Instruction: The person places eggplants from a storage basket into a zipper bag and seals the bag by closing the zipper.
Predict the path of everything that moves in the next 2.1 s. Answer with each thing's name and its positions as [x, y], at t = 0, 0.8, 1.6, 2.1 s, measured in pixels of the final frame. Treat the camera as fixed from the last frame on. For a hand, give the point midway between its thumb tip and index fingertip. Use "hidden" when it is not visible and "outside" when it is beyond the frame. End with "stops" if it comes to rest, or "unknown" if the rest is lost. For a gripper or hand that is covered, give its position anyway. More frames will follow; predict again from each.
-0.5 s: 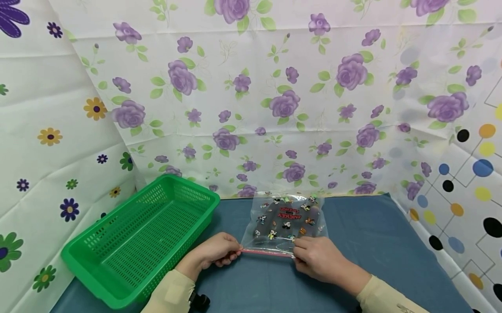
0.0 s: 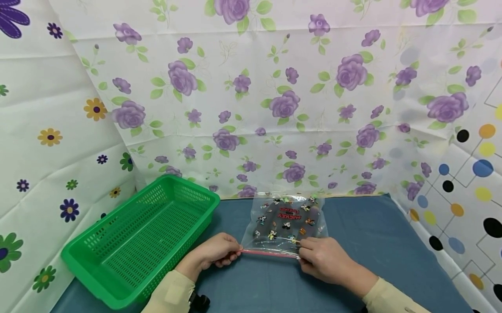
right hand: [300, 257] [310, 258] [322, 258] unknown

